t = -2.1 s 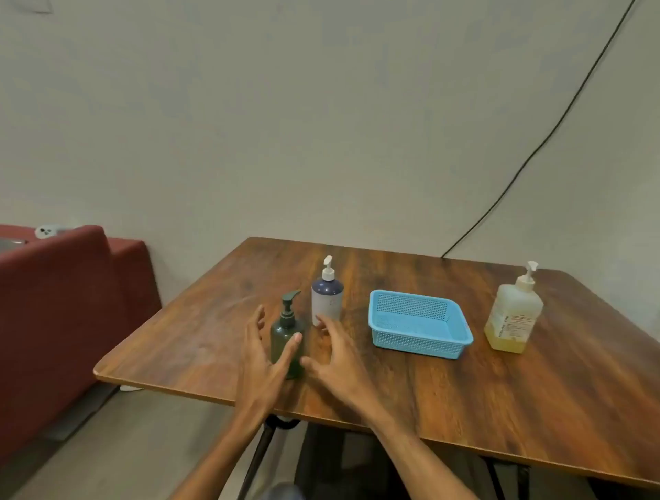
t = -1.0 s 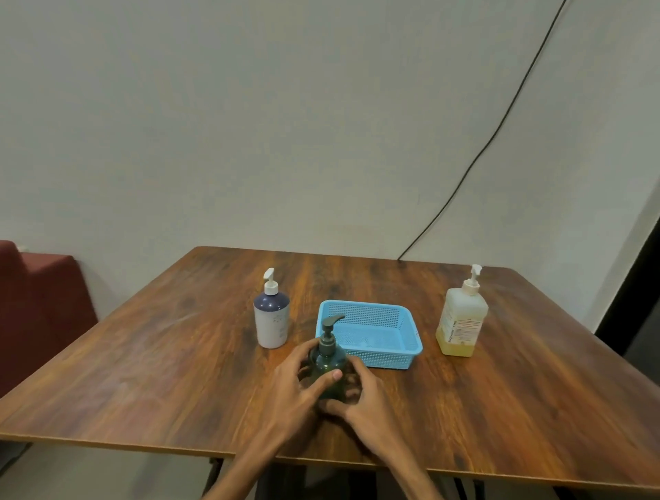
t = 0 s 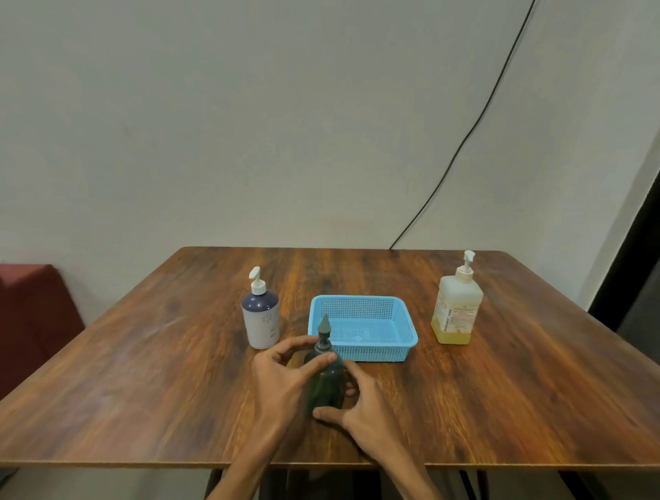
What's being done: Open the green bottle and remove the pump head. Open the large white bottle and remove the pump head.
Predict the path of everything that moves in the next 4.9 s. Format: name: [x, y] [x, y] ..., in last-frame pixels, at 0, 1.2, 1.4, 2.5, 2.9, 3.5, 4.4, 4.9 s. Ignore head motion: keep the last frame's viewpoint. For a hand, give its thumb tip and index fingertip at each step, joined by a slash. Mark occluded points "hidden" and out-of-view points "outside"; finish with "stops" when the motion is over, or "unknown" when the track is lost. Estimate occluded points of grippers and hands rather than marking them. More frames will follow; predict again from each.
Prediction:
green pump head with yellow tube: [324, 339] [325, 340] [323, 337] [243, 377] [246, 401] [238, 401] stops
left hand: [330, 357]/[321, 341] [321, 351]/[328, 331] [329, 347]/[320, 331] [255, 388]/[239, 361] [258, 410]/[240, 383] [258, 410]/[242, 392] [447, 348]/[438, 316] [449, 307]/[435, 286]
right hand: [310, 410]/[329, 361] [312, 407]/[329, 355] [312, 408]/[329, 357] [310, 409]/[334, 352] [311, 408]/[333, 353] [309, 414]/[336, 352] [451, 326]/[479, 306] [433, 310]/[467, 287]

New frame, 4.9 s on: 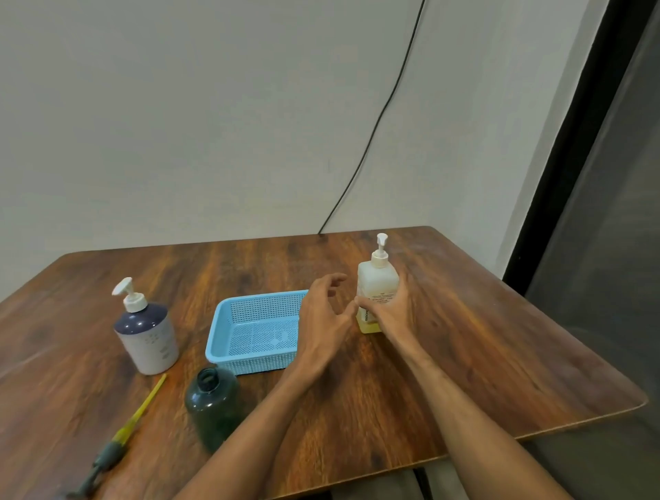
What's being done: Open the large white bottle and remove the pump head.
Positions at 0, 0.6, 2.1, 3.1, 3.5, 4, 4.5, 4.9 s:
large white bottle: [376, 295] [367, 362] [349, 384] [347, 386] [349, 386] [344, 394] stops
white pump head with tube: [379, 255] [371, 311] [346, 332] [346, 331] [345, 332] [345, 334] [346, 329] [347, 319]
left hand: [362, 298]/[347, 276] [323, 344]/[308, 316] [359, 338]/[353, 320] [355, 338]/[349, 320] [374, 342]/[346, 324] [366, 390]/[336, 332] [361, 386]/[335, 334] [360, 385]/[334, 332]
right hand: [350, 301]/[386, 272] [340, 366]/[379, 324] [318, 400]/[355, 341] [317, 400]/[355, 339] [318, 401]/[355, 342] [374, 350]/[377, 319] [347, 341]/[348, 309] [337, 329]/[348, 306]

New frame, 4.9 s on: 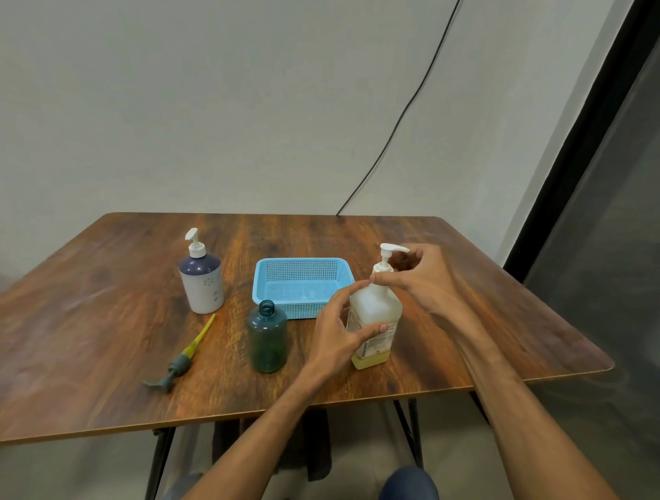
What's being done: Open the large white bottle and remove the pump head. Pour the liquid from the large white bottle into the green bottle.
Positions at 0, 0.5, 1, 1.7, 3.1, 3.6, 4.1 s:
dark green bottle: [267, 338] [267, 338] [267, 338] [267, 338] [267, 338] [270, 333] [284, 312]
large white bottle: [372, 326] [373, 327] [373, 326] [373, 326] [372, 324] [349, 319] [338, 289]
white pump head with tube: [384, 267] [404, 226] [455, 208] [412, 320] [394, 352] stops
left hand: [387, 322]/[370, 280] [387, 324]/[370, 282] [386, 324]/[368, 281] [387, 324]/[368, 281] [303, 333]/[288, 310] [298, 338]/[265, 299] [310, 322]/[283, 277]
right hand: [373, 277]/[382, 261] [397, 237]/[407, 214] [450, 211]/[463, 191] [396, 321]/[401, 309] [344, 335]/[380, 297] [326, 336]/[352, 290] [331, 322]/[338, 261]

